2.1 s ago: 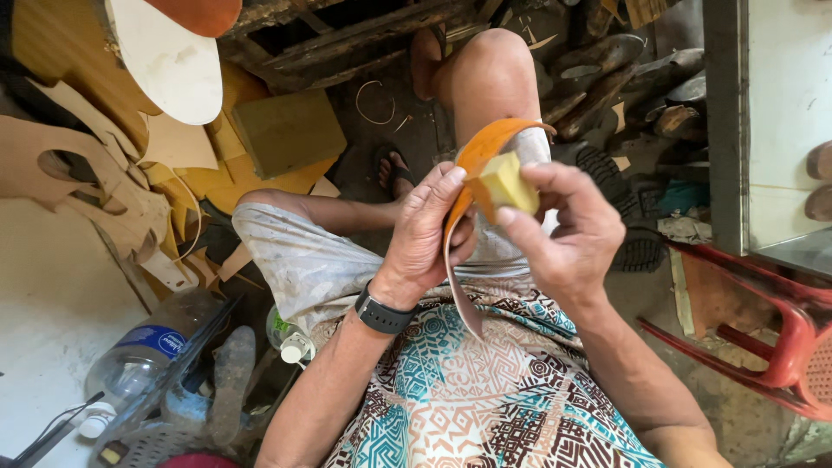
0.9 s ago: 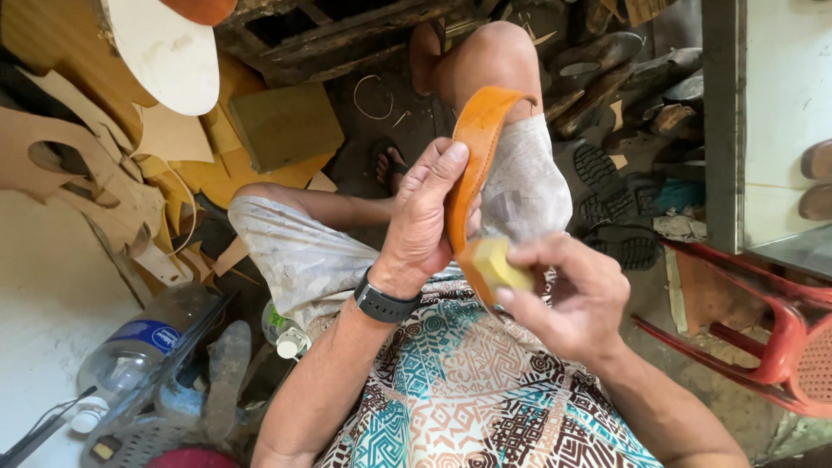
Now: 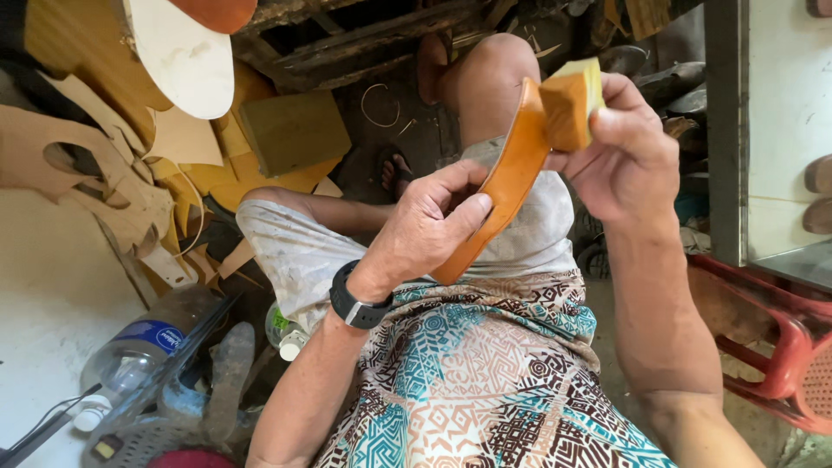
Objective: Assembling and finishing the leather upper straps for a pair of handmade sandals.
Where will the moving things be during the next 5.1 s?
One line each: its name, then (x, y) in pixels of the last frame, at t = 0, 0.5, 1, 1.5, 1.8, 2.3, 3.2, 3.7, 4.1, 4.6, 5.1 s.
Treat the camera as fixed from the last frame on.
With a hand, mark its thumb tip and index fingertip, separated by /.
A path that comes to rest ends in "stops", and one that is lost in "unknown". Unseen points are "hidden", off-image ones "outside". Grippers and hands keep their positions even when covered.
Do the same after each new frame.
orange leather strap with slits: (511, 182) (472, 167) (451, 145) (392, 164) (325, 202) (360, 239) (381, 256) (389, 239) (379, 220) (379, 216) (373, 207)
yellow dye-stained sponge: (572, 104) (601, 102) (569, 137) (515, 179) (557, 180) (379, 211) (393, 225) (416, 189) (410, 276) (402, 267) (404, 288)
left hand: (488, 196)/(502, 197) (385, 220)/(387, 200) (367, 191)/(359, 156) (355, 168)/(340, 137) (294, 178)/(299, 149) (347, 207)/(362, 187) (380, 208)/(404, 192) (387, 197)/(406, 189) (375, 182)/(392, 179) (370, 180)/(388, 175) (365, 168)/(379, 165)
right hand: (598, 120)/(589, 89) (611, 124)/(609, 98) (576, 151)/(580, 128) (533, 207)/(528, 181) (576, 206)/(569, 157) (410, 199)/(404, 182) (435, 207)/(429, 204) (451, 187)/(445, 183) (425, 289)/(429, 264) (418, 280)/(423, 261) (412, 302)/(422, 287)

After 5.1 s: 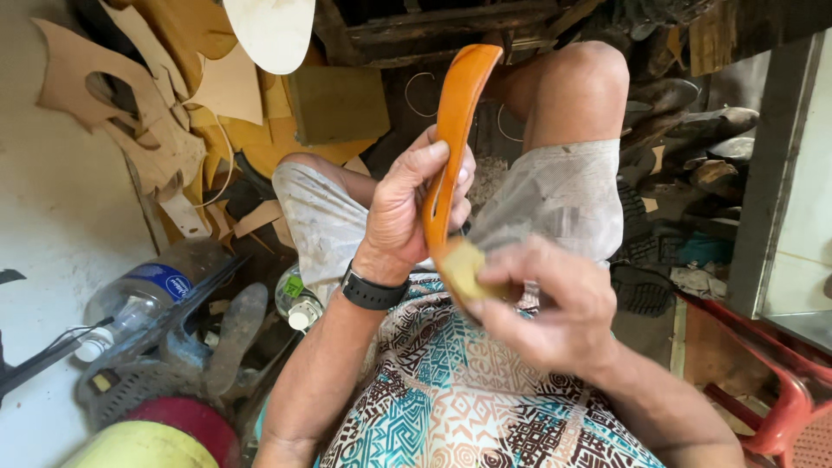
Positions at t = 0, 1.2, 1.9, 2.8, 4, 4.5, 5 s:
orange leather strap with slits: (442, 189) (431, 174) (463, 160) (482, 188) stops
yellow dye-stained sponge: (468, 273) (480, 227) (564, 235) (522, 242) (520, 221) (515, 218) (513, 223)
left hand: (444, 148)/(456, 148) (428, 131)/(442, 131) (430, 150)/(433, 130) (471, 192)/(487, 156) (475, 215)/(488, 194) stops
right hand: (473, 289)/(487, 275) (493, 256)/(510, 221) (585, 255)/(595, 213) (542, 252)/(528, 211) (524, 241)/(540, 213) (525, 231)/(539, 205) (524, 230)/(536, 212)

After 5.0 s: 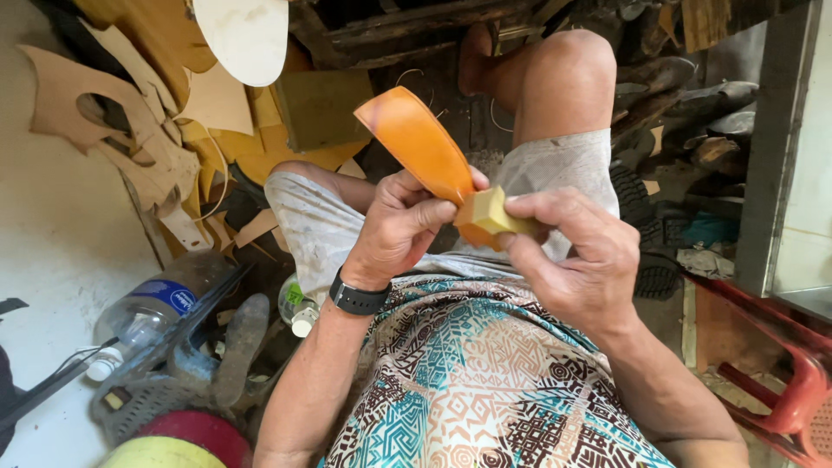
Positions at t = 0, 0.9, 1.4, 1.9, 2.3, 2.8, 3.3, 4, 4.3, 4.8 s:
orange leather strap with slits: (451, 182) (468, 174) (464, 186) (471, 208) (472, 192) (470, 190) (471, 186) (474, 182) stops
yellow dye-stained sponge: (490, 217) (510, 157) (504, 154) (510, 151) (533, 175) (508, 207) (506, 220) (503, 219) (512, 187) (537, 166)
left hand: (450, 210)/(463, 184) (461, 188)/(446, 184) (455, 186)/(438, 183) (459, 202)/(464, 171) (468, 189)/(465, 175) (467, 186)/(452, 188) (463, 181)/(451, 187) (467, 177)/(460, 176) stops
right hand: (502, 224)/(512, 205) (522, 179)/(541, 154) (516, 175)/(534, 145) (524, 173)/(531, 143) (543, 197)/(571, 164) (523, 212)/(524, 200) (523, 231)/(522, 216) (515, 225)/(513, 221) (517, 199)/(529, 187) (533, 181)/(553, 164)

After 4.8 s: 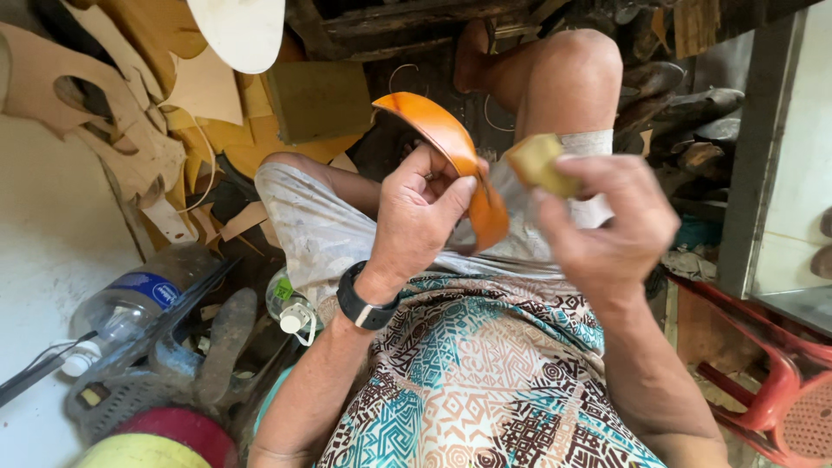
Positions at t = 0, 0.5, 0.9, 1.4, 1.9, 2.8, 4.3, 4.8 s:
orange leather strap with slits: (474, 175) (472, 168) (472, 166) (469, 171) (467, 181) (457, 183) (458, 162) (446, 156)
yellow dye-stained sponge: (542, 165) (561, 191) (551, 188) (542, 185) (526, 189) (492, 209) (507, 194) (548, 206)
left hand: (472, 177)/(466, 171) (452, 177)/(459, 161) (456, 180)/(479, 158) (464, 191)/(487, 170) (460, 196)/(477, 176) (450, 204)/(466, 178) (446, 183)/(460, 148) (422, 157)/(428, 129)
right hand: (537, 180)/(558, 164) (582, 212)/(588, 175) (570, 214)/(594, 177) (572, 213)/(589, 169) (558, 210)/(566, 169) (504, 230)/(518, 201) (512, 222)/(546, 197) (540, 231)/(575, 211)

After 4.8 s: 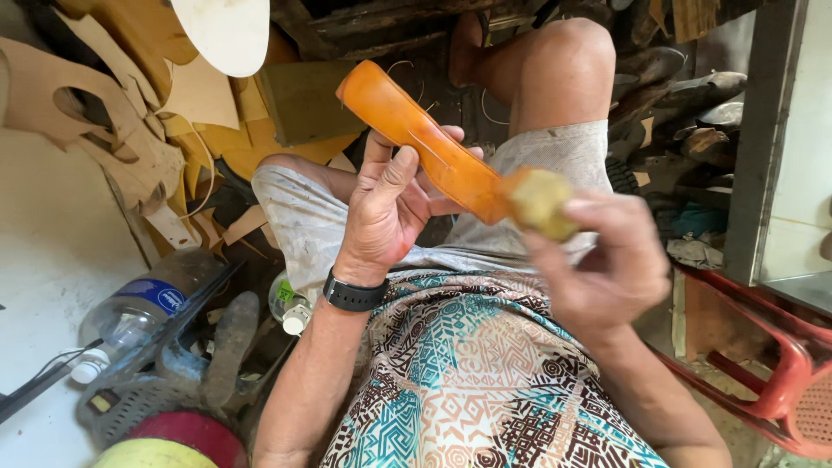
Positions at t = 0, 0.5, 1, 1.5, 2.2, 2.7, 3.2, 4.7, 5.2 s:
orange leather strap with slits: (435, 153) (412, 147) (390, 175) (394, 220) (404, 215) (404, 221) (403, 204) (388, 203) (384, 220)
yellow dye-stained sponge: (539, 202) (565, 180) (537, 144) (505, 141) (479, 150) (561, 75) outside (510, 118) (433, 189)
left hand: (410, 156)/(416, 127) (369, 147)/(365, 113) (362, 198)/(356, 165) (364, 186)/(454, 132) (380, 207)/(455, 118) (364, 208)/(452, 127) (351, 165)/(433, 128) (349, 177)/(434, 124) (363, 197)/(438, 114)
right hand: (533, 227)/(567, 206) (564, 201)/(596, 177) (552, 168)/(565, 122) (523, 157)/(531, 117) (488, 172)/(502, 133) (572, 95)/(591, 48) outside (515, 142)/(538, 71) (440, 190)/(458, 177)

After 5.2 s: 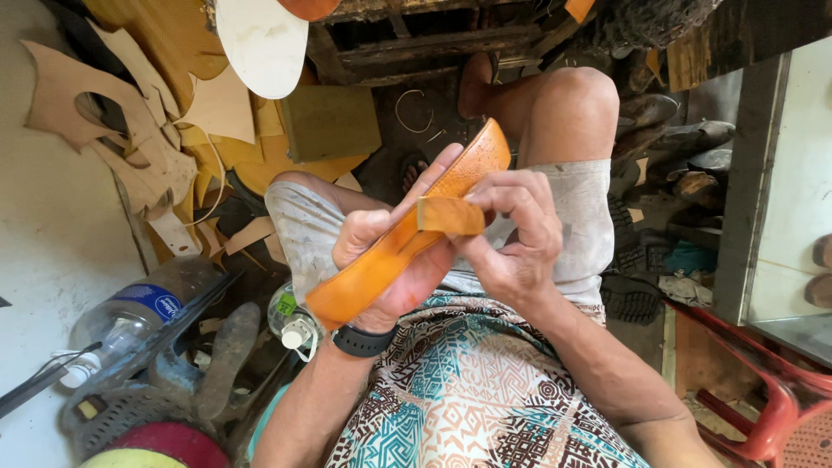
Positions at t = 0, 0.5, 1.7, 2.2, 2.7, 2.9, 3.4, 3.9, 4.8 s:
orange leather strap with slits: (403, 241) (414, 247) (417, 242) (399, 243) (419, 206) (475, 172) (650, 161) (655, 183) (629, 179)
yellow dye-stained sponge: (450, 216) (510, 127) (547, 133) hidden hidden hidden hidden hidden hidden
orange leather strap: (578, 9) (578, 9) (578, 9) (578, 9) (578, 9) (578, 9) (578, 9) outside (611, 48)
left hand: (388, 219)/(456, 150) (388, 239)/(452, 162) (371, 236)/(459, 165) (354, 209)/(416, 187) (386, 167)/(446, 147) (472, 118)/(527, 109) (622, 41)/(621, 36) outside (628, 144)/(619, 137)
right hand: (456, 216)/(473, 206) (515, 154)/(527, 138) (565, 157)/(572, 130) unknown

